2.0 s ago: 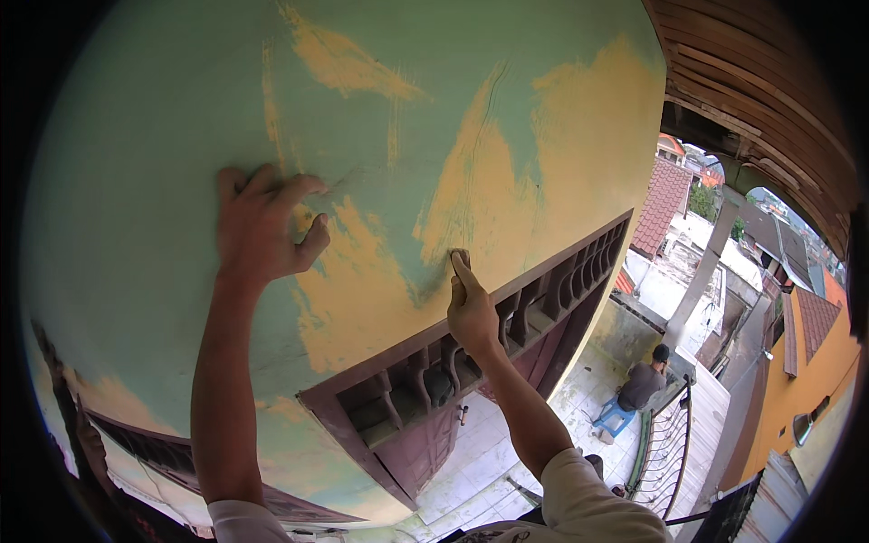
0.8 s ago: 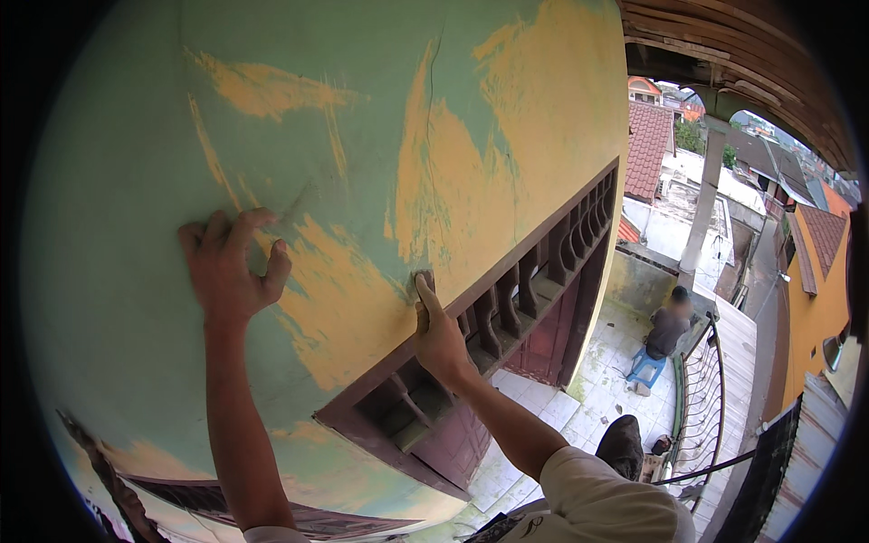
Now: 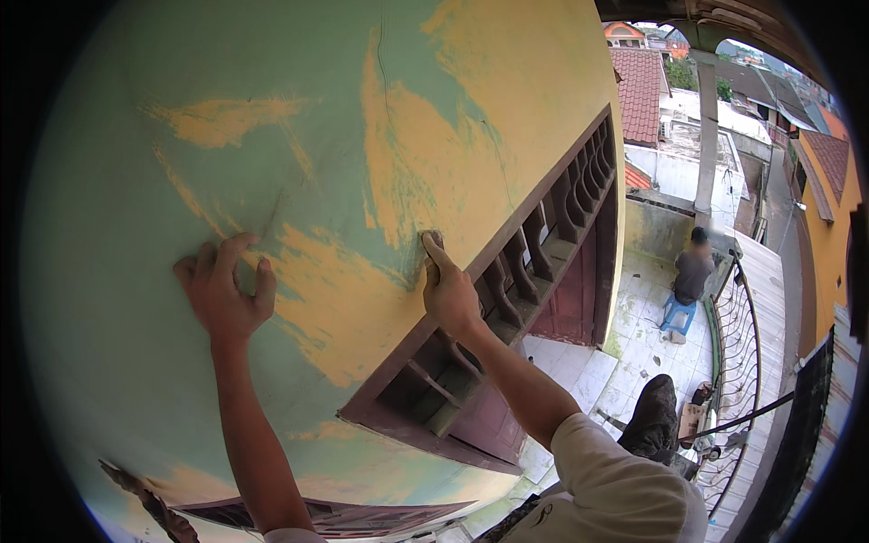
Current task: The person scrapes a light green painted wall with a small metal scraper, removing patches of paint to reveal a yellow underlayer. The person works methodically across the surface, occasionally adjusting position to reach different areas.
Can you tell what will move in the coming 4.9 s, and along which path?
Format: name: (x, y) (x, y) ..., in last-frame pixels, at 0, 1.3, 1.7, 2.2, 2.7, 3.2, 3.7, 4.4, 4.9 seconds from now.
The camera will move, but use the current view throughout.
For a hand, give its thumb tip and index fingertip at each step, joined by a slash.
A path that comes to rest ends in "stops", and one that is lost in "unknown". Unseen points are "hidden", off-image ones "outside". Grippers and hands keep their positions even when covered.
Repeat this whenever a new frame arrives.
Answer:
small metal scraper: (433, 247) (444, 241) (445, 246) (450, 239) (450, 249) (452, 243) (450, 242) (453, 255) (412, 187)
left hand: (258, 260)/(251, 237) (271, 254)/(263, 232) (276, 251)/(265, 233) (281, 244)/(268, 229) (278, 250)/(268, 234) (283, 246)/(271, 229) (276, 245)/(267, 228) (278, 239)/(270, 221) (259, 253)/(255, 235)
right hand: (431, 273)/(426, 252) (444, 258)/(438, 234) (444, 261)/(440, 237) (450, 252)/(444, 230) (454, 265)/(446, 241) (452, 251)/(442, 227) (449, 253)/(438, 233) (452, 265)/(442, 247) (418, 226)/(407, 200)

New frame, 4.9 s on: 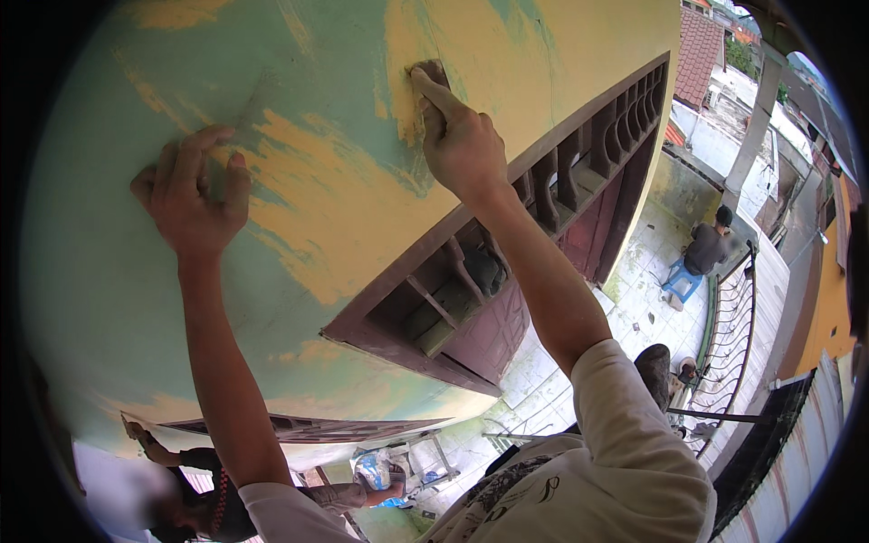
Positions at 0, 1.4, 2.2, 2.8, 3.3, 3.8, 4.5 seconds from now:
small metal scraper: (433, 84) (448, 172) (438, 138) (443, 195) (438, 173) (446, 149) (466, 120)
left hand: (237, 156)/(232, 134) (235, 154)/(229, 133) (247, 154)/(239, 135) (254, 155)/(244, 134) (250, 156)/(236, 137) (257, 158)/(242, 137) (287, 130)/(263, 111)
right hand: (435, 129)/(426, 98) (442, 191)/(438, 163) (435, 154)/(430, 127) (442, 205)/(435, 179) (436, 191)/(431, 161) (439, 169)/(440, 145) (466, 140)/(462, 107)

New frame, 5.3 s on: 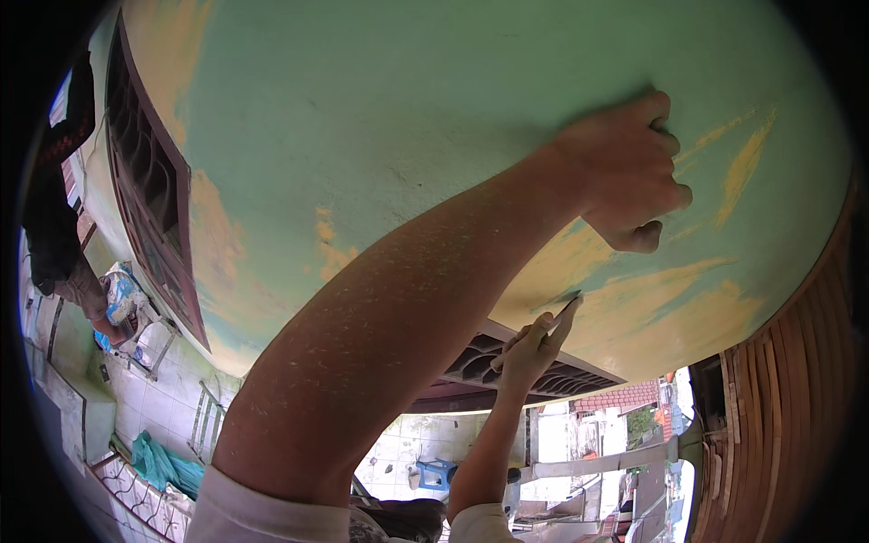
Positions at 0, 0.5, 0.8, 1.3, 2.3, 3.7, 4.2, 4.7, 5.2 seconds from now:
small metal scraper: (565, 310) (509, 335) (519, 334) (551, 321) (558, 318) (547, 320) (534, 343) (518, 342) (517, 329)
right hand: (549, 315)/(570, 303) (502, 339)/(527, 320) (502, 343)/(527, 324) (523, 334)/(548, 316) (532, 331)/(554, 311) (529, 330)/(564, 309) (500, 351)/(535, 329) (482, 352)/(522, 336) (497, 345)/(529, 320)

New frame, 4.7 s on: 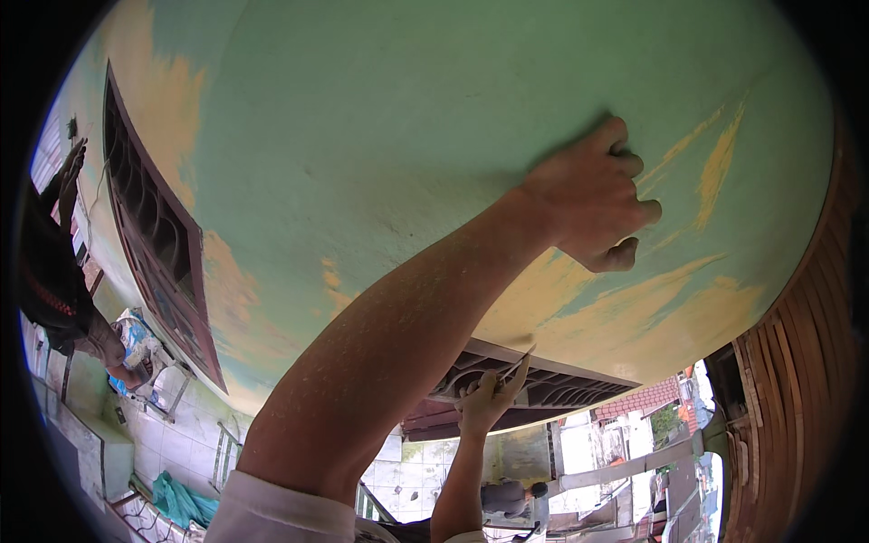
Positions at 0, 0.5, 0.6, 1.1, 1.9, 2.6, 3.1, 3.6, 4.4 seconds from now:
small metal scraper: (521, 360) (519, 348) (533, 349) (541, 351) (520, 343) (564, 332) (534, 341) (570, 333) (570, 336)
right hand: (489, 373)/(525, 354) (501, 365)/(530, 338) (507, 368)/(536, 342) (513, 372)/(535, 346) (492, 368)/(523, 338) (528, 361)/(559, 329) (512, 363)/(542, 333) (535, 361)/(562, 330) (548, 354)/(577, 319)

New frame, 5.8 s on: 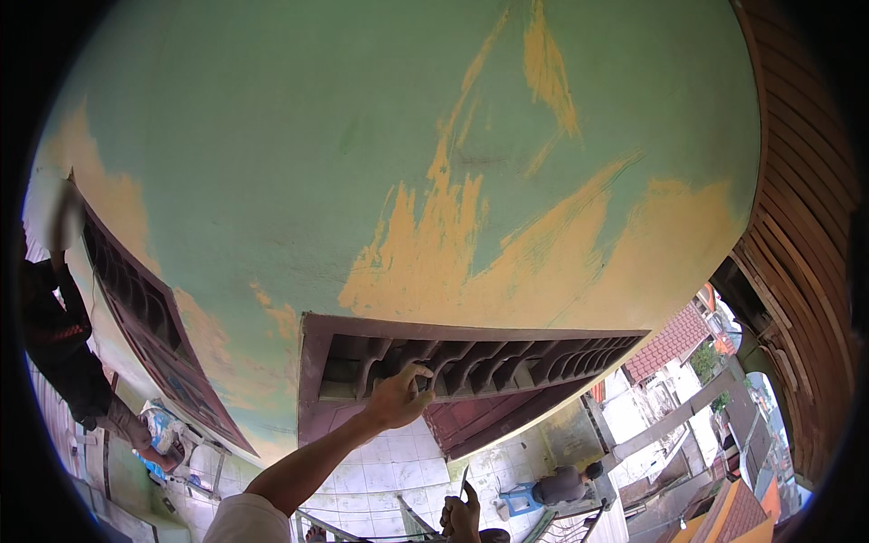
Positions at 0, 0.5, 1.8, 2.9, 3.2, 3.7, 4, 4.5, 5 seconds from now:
small metal scraper: (464, 482) (400, 480) outside (287, 431) (260, 353) (226, 323) (223, 325) (206, 303) (212, 322)
left hand: (432, 395)/(426, 380) (400, 484)/(408, 495) outside (299, 456)/(276, 424) (281, 376)/(257, 344) (255, 359)/(234, 318) (251, 358)/(228, 317) (239, 338)/(211, 295) (230, 342)/(206, 303)
right hand: (446, 501)/(460, 483) (395, 504)/(407, 495) (412, 335)/(421, 323) (405, 324)/(416, 308) (419, 322)/(428, 309) (431, 323)/(440, 317) stops

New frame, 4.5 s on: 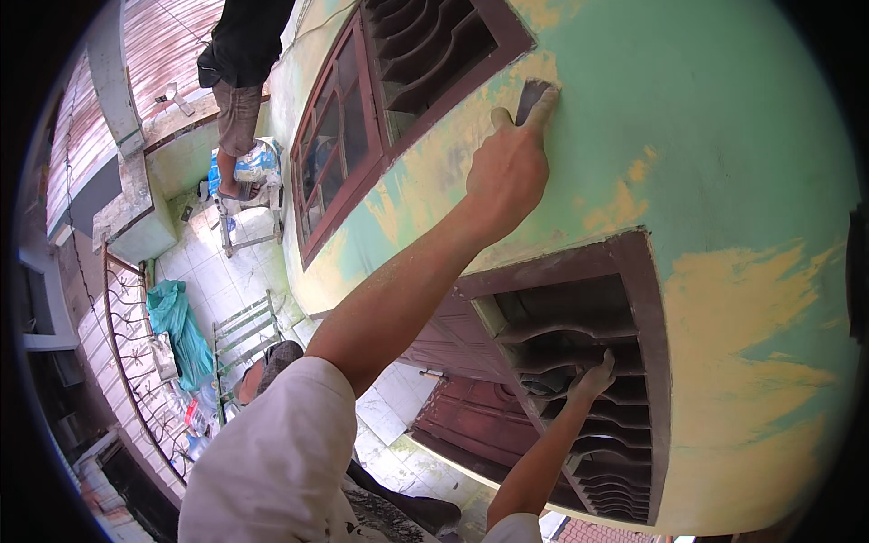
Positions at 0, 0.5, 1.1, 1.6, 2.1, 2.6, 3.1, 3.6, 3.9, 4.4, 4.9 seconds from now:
small metal scraper: (531, 105) (515, 123) (524, 91) (525, 103) (526, 80) (522, 80) (524, 66) (416, 263) (466, 242) (520, 209) (526, 196)
left hand: (517, 167)/(543, 107) (509, 158)/(530, 105) (514, 133)/(539, 76) (522, 135)/(539, 85) (521, 130)/(539, 69) (521, 120)/(532, 63) (519, 116)/(532, 62) (408, 292)/(431, 254) (462, 282)/(467, 235) (507, 256)/(523, 205) (523, 237)/(537, 185)

